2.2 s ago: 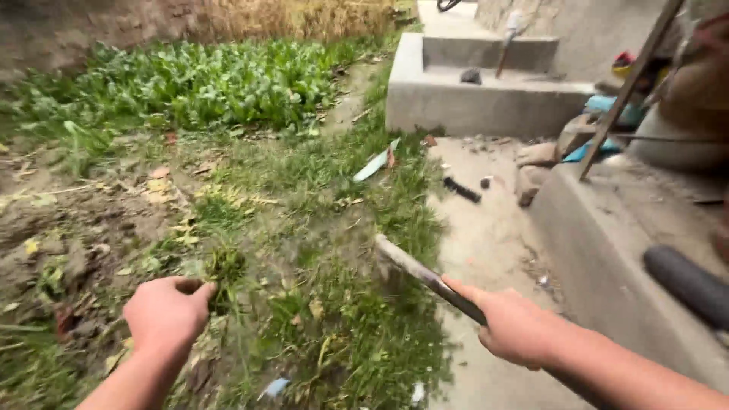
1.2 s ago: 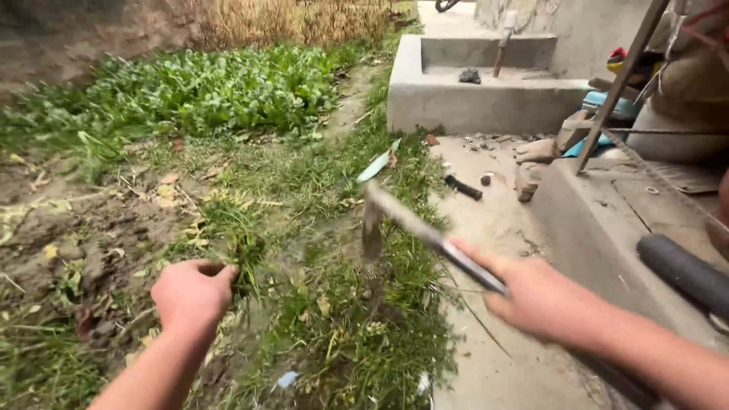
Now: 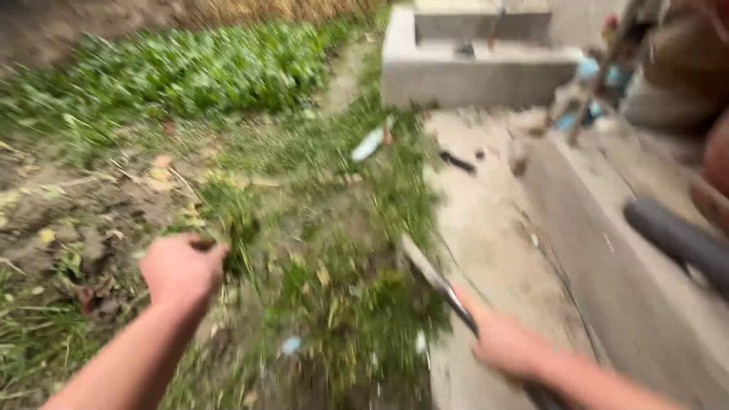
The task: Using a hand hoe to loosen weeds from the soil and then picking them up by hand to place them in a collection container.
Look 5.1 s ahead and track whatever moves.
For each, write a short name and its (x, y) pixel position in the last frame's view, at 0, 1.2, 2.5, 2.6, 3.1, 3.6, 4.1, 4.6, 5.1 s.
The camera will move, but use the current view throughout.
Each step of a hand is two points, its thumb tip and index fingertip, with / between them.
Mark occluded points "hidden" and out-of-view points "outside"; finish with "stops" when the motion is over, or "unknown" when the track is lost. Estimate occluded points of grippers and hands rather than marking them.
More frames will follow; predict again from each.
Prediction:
metal hand hoe: (447, 294) (414, 290) (432, 208) (433, 225) (441, 299) (445, 263) (415, 304) (445, 244) (418, 305)
clump of grassy weeds: (233, 233) (205, 226) (206, 225) (210, 232) (228, 233) (239, 237) (232, 263) (258, 263) (264, 271)
left hand: (223, 241)/(214, 244) (198, 245)/(191, 248) (197, 243)/(188, 249) (199, 247)/(192, 251) (218, 248)/(212, 250) (230, 254)/(228, 256) (223, 282)/(220, 282) (246, 276)/(245, 278) (250, 282)/(249, 288)
right hand: (488, 335)/(450, 279) (463, 338)/(425, 283) (469, 257)/(428, 195) (471, 275)/(437, 221) (492, 342)/(447, 282) (502, 318)/(446, 253) (458, 348)/(420, 294) (491, 299)/(449, 238) (471, 347)/(418, 295)

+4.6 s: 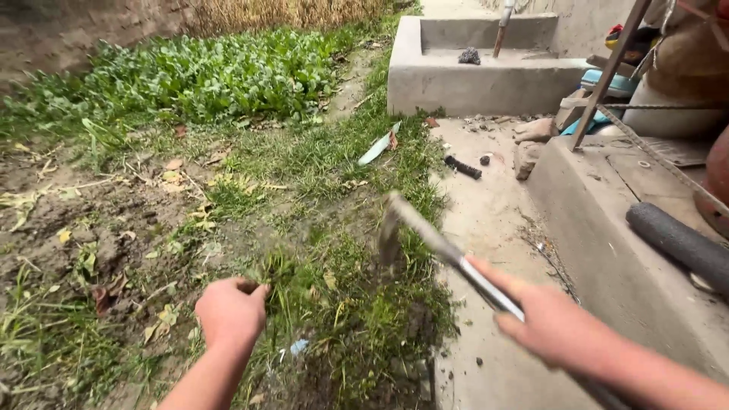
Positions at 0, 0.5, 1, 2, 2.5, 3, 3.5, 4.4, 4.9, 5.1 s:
metal hand hoe: (461, 262) (434, 323) (452, 324) (468, 379) (464, 243) (477, 285) (495, 269) (488, 269) (479, 295) (457, 280)
clump of grassy weeds: (277, 277) (282, 285) (282, 280) (271, 274) (273, 267) (285, 264) (299, 270) (300, 277) (315, 277) (308, 276)
left hand: (265, 290)/(264, 292) (269, 295)/(267, 302) (262, 291)/(256, 294) (251, 284)/(249, 290) (264, 280)/(256, 281) (278, 278)/(275, 284) (290, 280)/(285, 284) (290, 286)/(287, 292) (304, 286)/(303, 290) (300, 287)/(300, 295)
right hand: (508, 318)/(465, 256) (488, 368)/(434, 313) (498, 366)/(447, 303) outside/(468, 366) (507, 304)/(467, 240) (532, 340)/(481, 277) (544, 325)/(501, 262) (532, 316)/(491, 261) (509, 351)/(485, 288) (497, 326)/(465, 269)

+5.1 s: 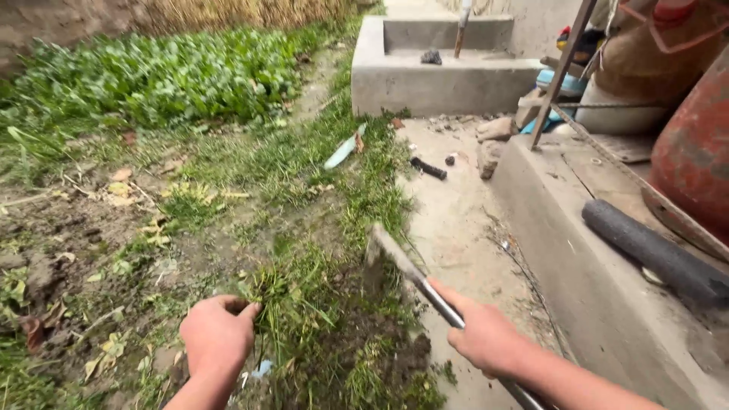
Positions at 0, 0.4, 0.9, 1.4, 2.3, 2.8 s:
metal hand hoe: (424, 286) (444, 323) (457, 337) (448, 279) (356, 235) outside
clump of grassy weeds: (268, 293) (264, 289) (281, 302) (314, 326) (317, 337) outside
left hand: (259, 305)/(260, 314) (253, 297)/(247, 303) (264, 311)/(260, 314) (305, 337)/(307, 337) (302, 341)/(274, 345) outside
right hand: (464, 331)/(431, 273) (494, 361)/(442, 302) (516, 387)/(454, 318) (508, 335)/(449, 271) (378, 270)/(349, 217) outside

